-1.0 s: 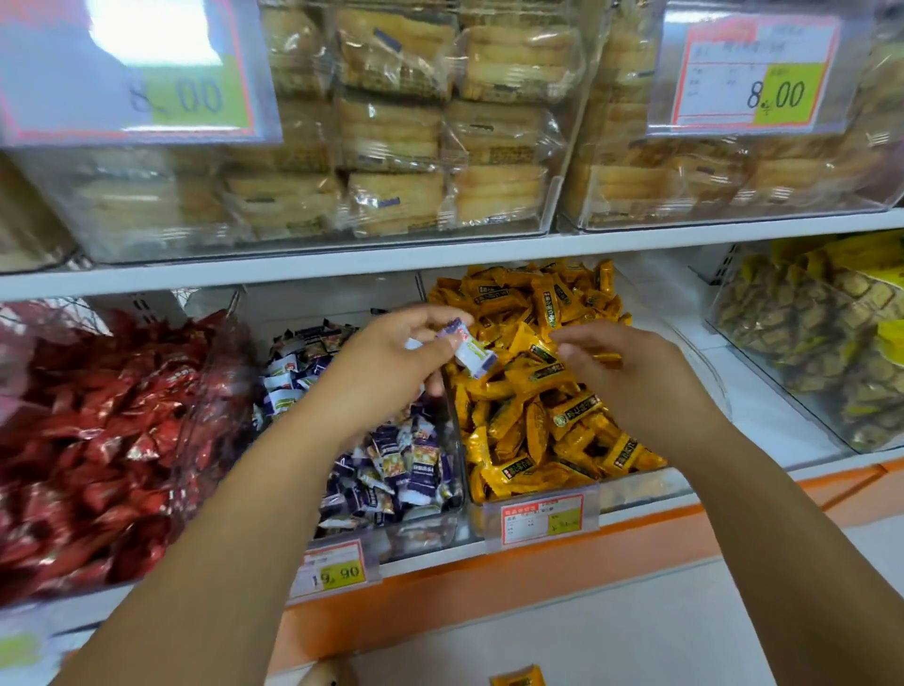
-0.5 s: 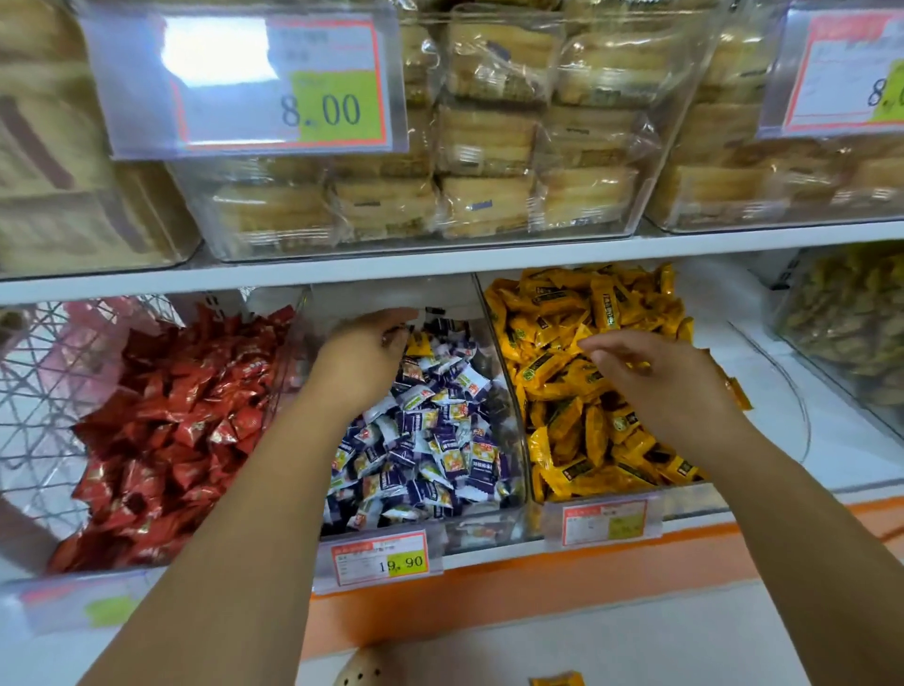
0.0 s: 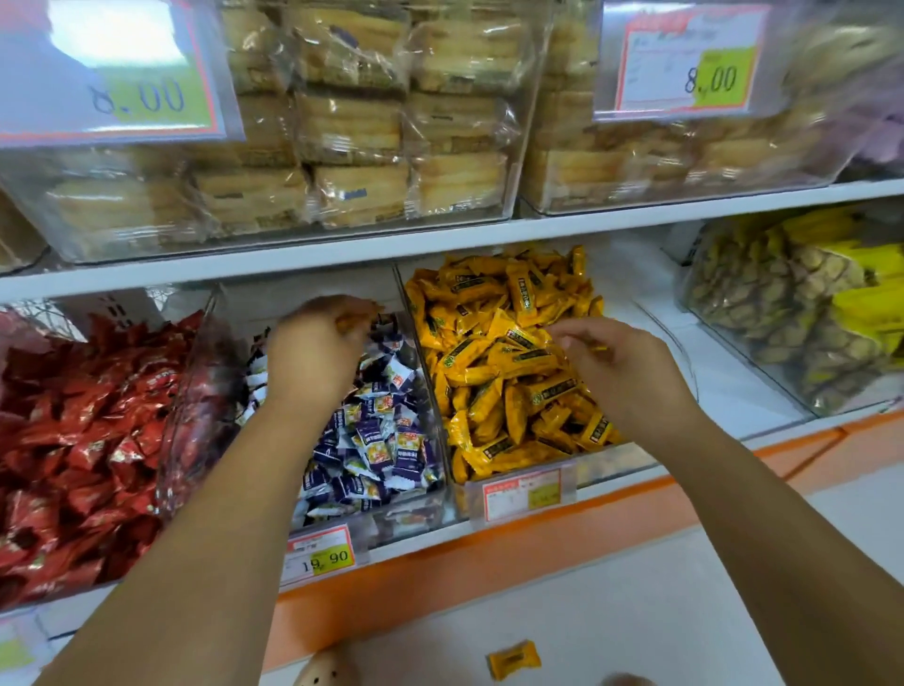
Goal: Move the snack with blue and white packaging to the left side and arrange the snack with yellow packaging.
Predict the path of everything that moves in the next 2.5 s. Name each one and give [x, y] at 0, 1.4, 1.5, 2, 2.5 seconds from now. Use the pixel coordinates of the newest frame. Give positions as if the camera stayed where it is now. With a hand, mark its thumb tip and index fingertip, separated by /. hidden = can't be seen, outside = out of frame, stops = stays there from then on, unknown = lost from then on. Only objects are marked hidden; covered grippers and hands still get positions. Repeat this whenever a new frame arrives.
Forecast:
yellow wrapped snack: [513, 659] [505, 675] outside [543, 566] hidden
left hand: [368, 319]/[378, 304] [453, 663]/[463, 647] [453, 662]/[465, 643] [510, 606]/[528, 596] [490, 355]/[485, 298]
right hand: [565, 335]/[545, 327] outside/[517, 655] outside/[522, 672] [536, 582]/[535, 575] [565, 350]/[554, 342]

